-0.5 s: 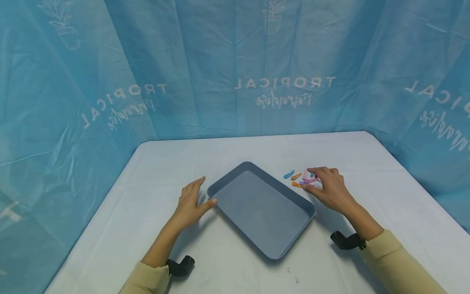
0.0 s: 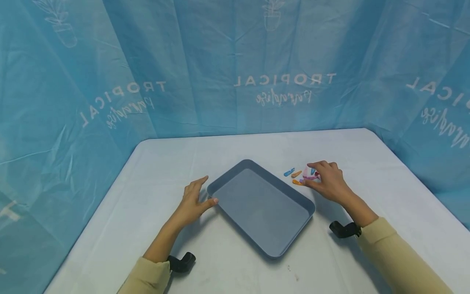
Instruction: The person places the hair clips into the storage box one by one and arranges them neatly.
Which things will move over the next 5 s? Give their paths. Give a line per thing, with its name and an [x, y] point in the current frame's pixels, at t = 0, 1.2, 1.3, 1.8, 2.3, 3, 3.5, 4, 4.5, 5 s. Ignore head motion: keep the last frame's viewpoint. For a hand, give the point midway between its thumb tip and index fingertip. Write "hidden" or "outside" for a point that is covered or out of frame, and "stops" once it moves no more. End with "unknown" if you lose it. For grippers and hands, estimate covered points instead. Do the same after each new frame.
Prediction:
pink hair clip: [306, 171] [306, 171] [306, 171] [305, 172] [305, 171] [305, 171] [301, 166] [287, 162] [268, 168] [251, 178]
right hand: [301, 174] [300, 171] [300, 170] [300, 170] [299, 171] [299, 172] [295, 167] [281, 163] [263, 168] [245, 178]

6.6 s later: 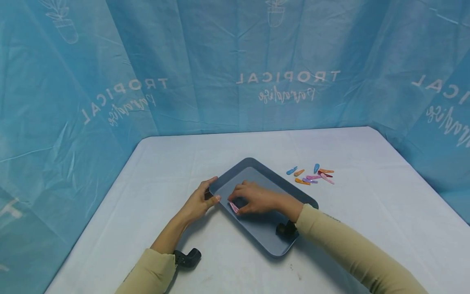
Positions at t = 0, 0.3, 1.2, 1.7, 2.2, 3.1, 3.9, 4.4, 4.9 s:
right hand: [228, 207] [227, 209] [228, 214] [228, 211] [233, 197] [270, 167] [288, 165] [290, 170] [290, 172]

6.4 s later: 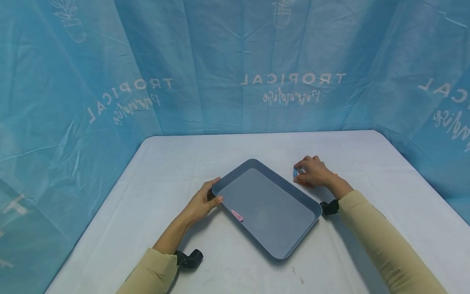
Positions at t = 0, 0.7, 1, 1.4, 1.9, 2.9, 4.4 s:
blue hair clip: [295, 173] [294, 166] [287, 163] [274, 167] [256, 182] [242, 207] [242, 212]
right hand: [288, 173] [287, 166] [281, 164] [267, 168] [250, 183] [236, 207] [235, 213]

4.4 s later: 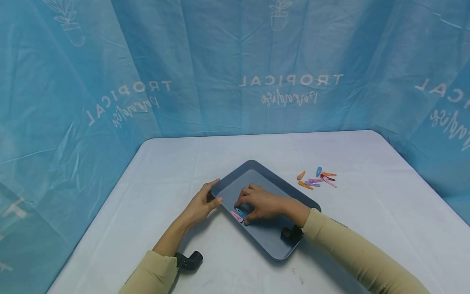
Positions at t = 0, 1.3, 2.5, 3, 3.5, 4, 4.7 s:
right hand: [234, 214] [262, 172] [294, 165] [295, 168] [297, 173] stops

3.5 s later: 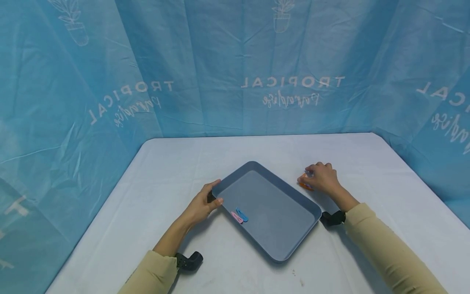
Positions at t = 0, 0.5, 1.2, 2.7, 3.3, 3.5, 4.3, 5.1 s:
orange hair clip: [302, 177] [302, 177] [302, 176] [293, 162] [270, 170] [262, 175] [249, 195] [246, 208]
right hand: [298, 175] [298, 175] [296, 177] [287, 162] [265, 170] [256, 175] [242, 195] [239, 207]

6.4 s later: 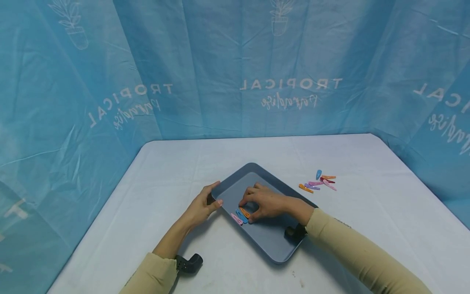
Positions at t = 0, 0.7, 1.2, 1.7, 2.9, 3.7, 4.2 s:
right hand: [239, 214] [241, 204] [255, 188] [279, 177] [301, 191] [306, 186] [306, 182]

